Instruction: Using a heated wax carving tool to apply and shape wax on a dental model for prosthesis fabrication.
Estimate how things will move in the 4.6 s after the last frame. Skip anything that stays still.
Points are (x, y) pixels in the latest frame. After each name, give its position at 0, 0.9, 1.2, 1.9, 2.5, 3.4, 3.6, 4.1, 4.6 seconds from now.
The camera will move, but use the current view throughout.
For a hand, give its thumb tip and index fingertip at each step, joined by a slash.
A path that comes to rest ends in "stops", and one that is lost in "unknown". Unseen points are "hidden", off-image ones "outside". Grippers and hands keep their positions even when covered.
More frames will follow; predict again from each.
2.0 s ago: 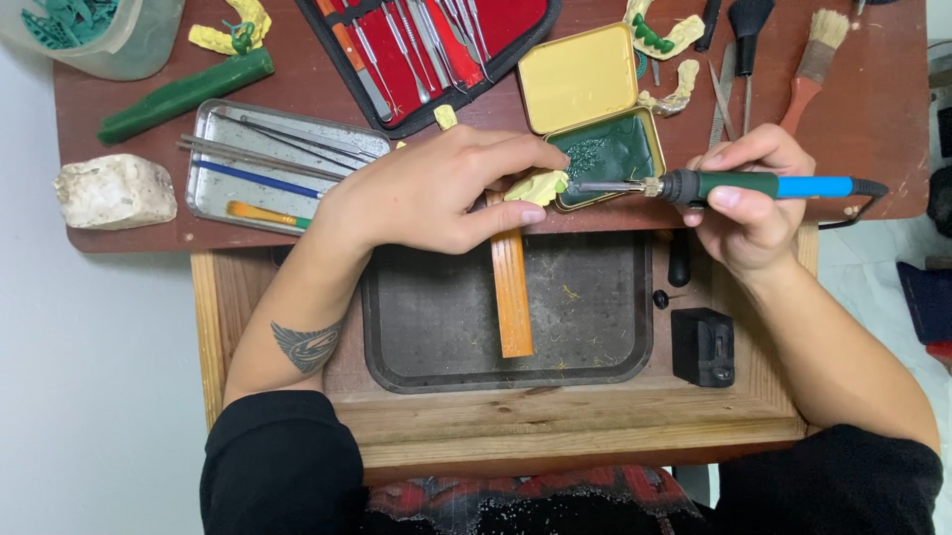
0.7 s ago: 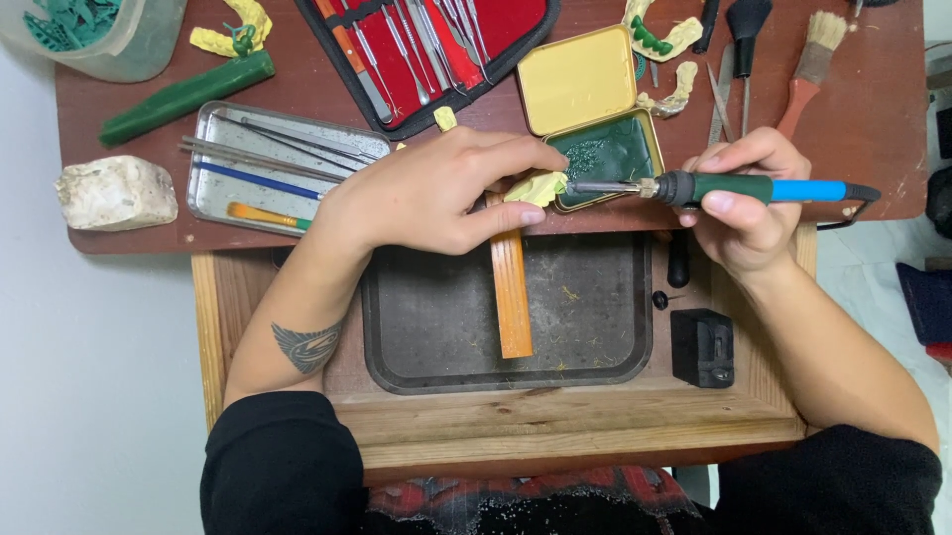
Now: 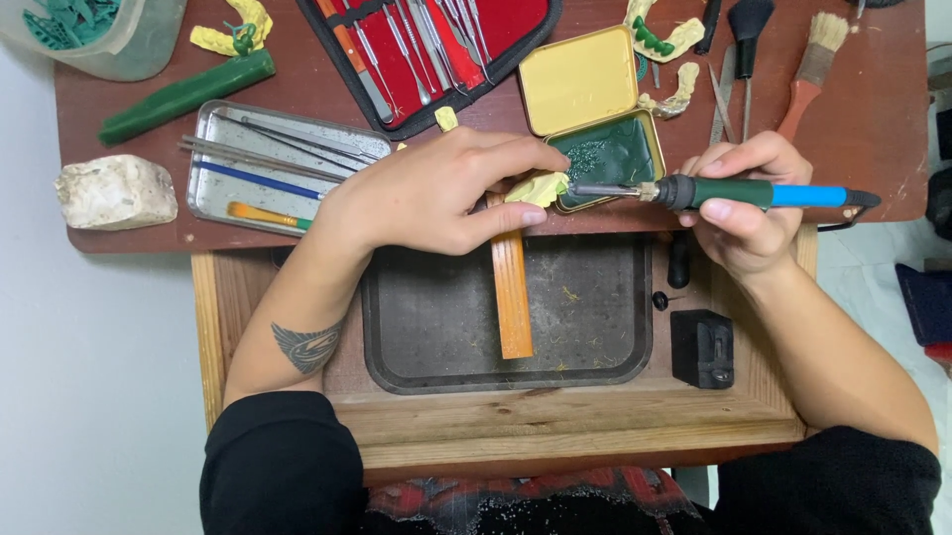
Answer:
blue and green heated wax tool: (732, 192) (734, 190) (736, 191) (765, 167) (761, 156) (745, 184) stops
left hand: (540, 214)/(564, 168) (540, 216)/(563, 167) (539, 216)/(562, 170) (537, 244)/(571, 179) (543, 241)/(569, 186) (538, 254)/(552, 187) stops
right hand: (707, 204)/(717, 177) (709, 202)/(720, 176) (711, 202)/(722, 176) (763, 175)/(758, 149) (748, 168)/(758, 136) (700, 172)/(712, 165) (696, 168)/(714, 167) stops

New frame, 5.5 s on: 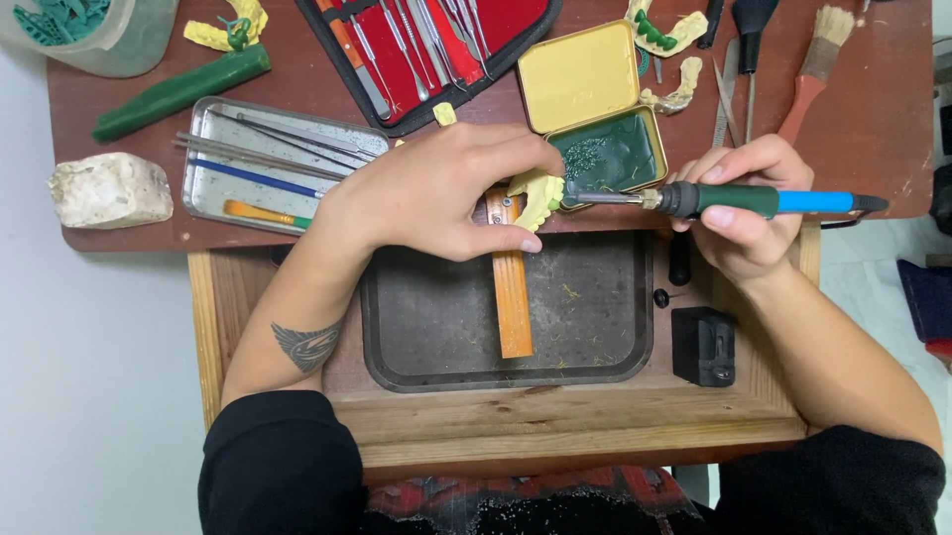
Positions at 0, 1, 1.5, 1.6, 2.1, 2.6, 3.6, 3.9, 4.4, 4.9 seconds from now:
blue and green heated wax tool: (735, 201) (728, 200) (728, 199) (729, 199) (728, 201) (729, 200) (727, 198) (735, 193) (761, 167) (766, 159)
yellow dental arch model: (541, 196) (541, 196) (541, 196) (541, 196) (540, 195) (540, 195) (540, 196) (540, 199) (543, 211) (560, 212)
left hand: (540, 248)/(552, 182) (539, 248)/(549, 185) (537, 248)/(550, 183) (537, 249)/(550, 184) (536, 249)/(549, 182) (537, 248)/(550, 183) (535, 248)/(549, 185) (537, 252)/(550, 187) (534, 251)/(560, 195) (542, 274)/(581, 179)
right hand: (707, 212)/(717, 178) (698, 211)/(708, 182) (697, 210)/(710, 180) (699, 211)/(710, 182) (700, 211)/(710, 181) (698, 212)/(709, 182) (696, 211)/(706, 181) (709, 206)/(717, 174) (750, 174)/(750, 148) (753, 166)/(758, 142)

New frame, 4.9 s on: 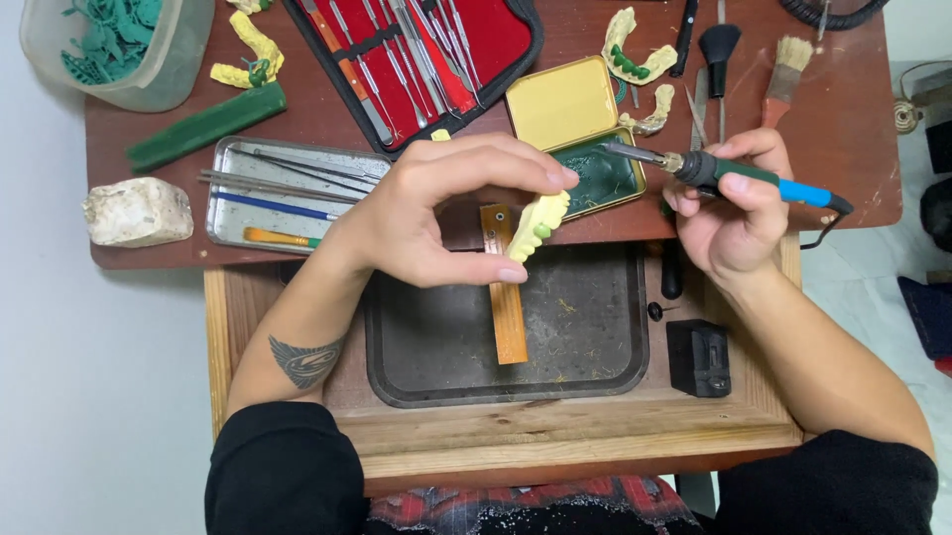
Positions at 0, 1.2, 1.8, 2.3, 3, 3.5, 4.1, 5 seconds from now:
blue and green heated wax tool: (735, 175) (729, 180) (729, 179) (727, 187) (710, 195) stops
yellow dental arch model: (540, 220) (536, 208) (550, 297) (556, 268) (534, 244) stops
left hand: (526, 276)/(557, 190) (517, 207)/(512, 158) (516, 303)/(515, 232) (546, 265)/(558, 233) (531, 237)/(546, 220) (523, 229)/(528, 222) stops
right hand: (723, 182)/(727, 161) (713, 185)/(714, 167) (711, 185)/(713, 165) (700, 183)/(709, 170) (667, 182)/(682, 179) (672, 181)/(688, 186) stops

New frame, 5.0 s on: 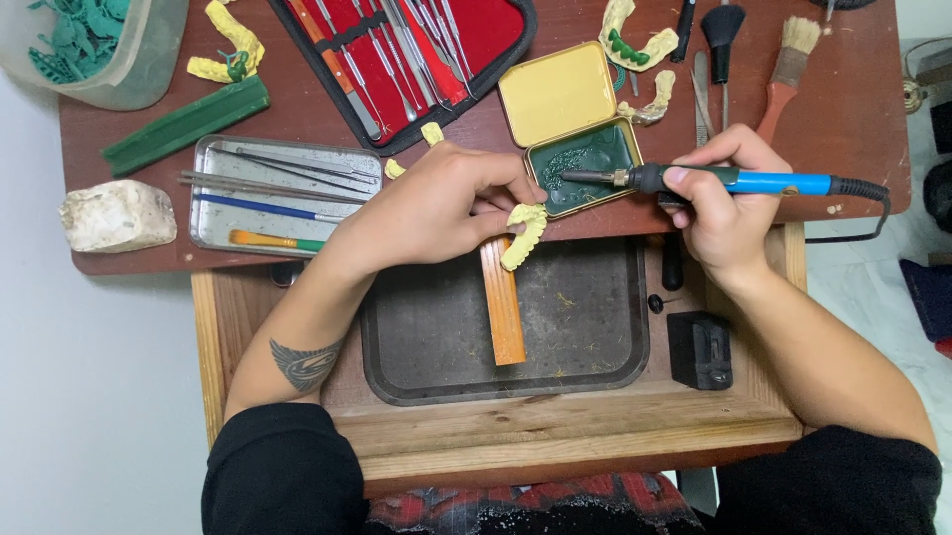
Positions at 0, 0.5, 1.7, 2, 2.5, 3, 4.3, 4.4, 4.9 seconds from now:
blue and green heated wax tool: (717, 181) (715, 179) (720, 201) (716, 203) (713, 204) (710, 202) (706, 202) (707, 202) (718, 199)
right hand: (674, 168)/(693, 176) (673, 166)/(690, 177) (691, 210)/(699, 182) (685, 212)/(694, 185) (683, 212)/(690, 186) (678, 213)/(686, 185) (677, 211)/(685, 184) (678, 211)/(686, 184) (689, 210)/(697, 182)

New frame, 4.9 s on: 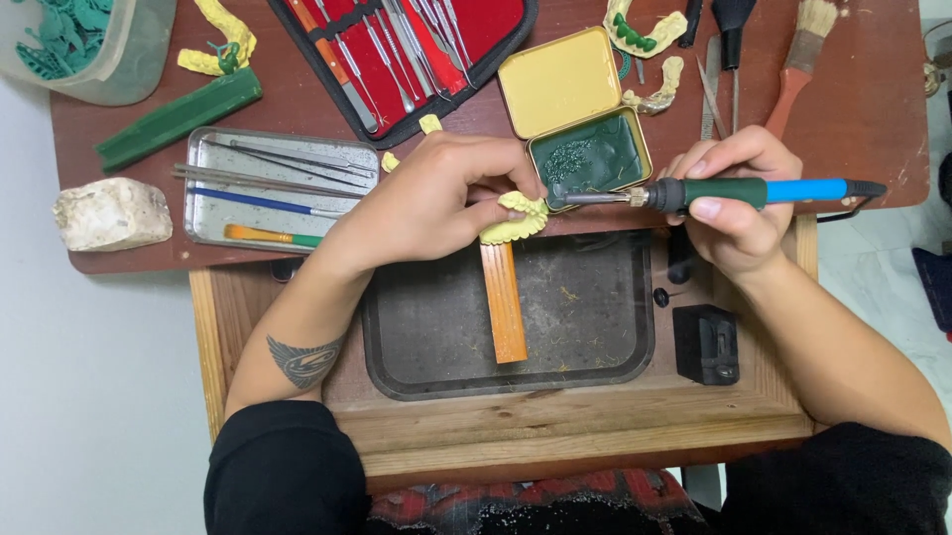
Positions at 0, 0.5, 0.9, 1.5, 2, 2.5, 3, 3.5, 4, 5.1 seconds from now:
blue and green heated wax tool: (726, 192) (736, 189) (737, 176) (730, 172) (730, 171) (731, 170) (736, 170) (733, 191) stops
yellow dental arch model: (525, 221) (534, 218) (520, 215) (524, 229) (535, 237) (535, 239) (537, 224) (533, 210) stops
left hand: (514, 203)/(531, 199) (526, 212)/(532, 195) (524, 210)/(532, 190) (519, 214)/(532, 206) (534, 229)/(538, 206) (532, 234)/(535, 208) (537, 223)/(535, 190) (530, 200)/(539, 166) (531, 198)/(537, 171) (531, 202)/(534, 174)
right hand: (695, 203)/(704, 174) (705, 189)/(716, 165) (688, 161)/(702, 160) (685, 158)/(699, 162) (684, 156)/(698, 162) (685, 153)/(699, 162) (693, 154)/(708, 164) (706, 202)/(705, 170) (698, 199)/(701, 171) (698, 198)/(702, 172)

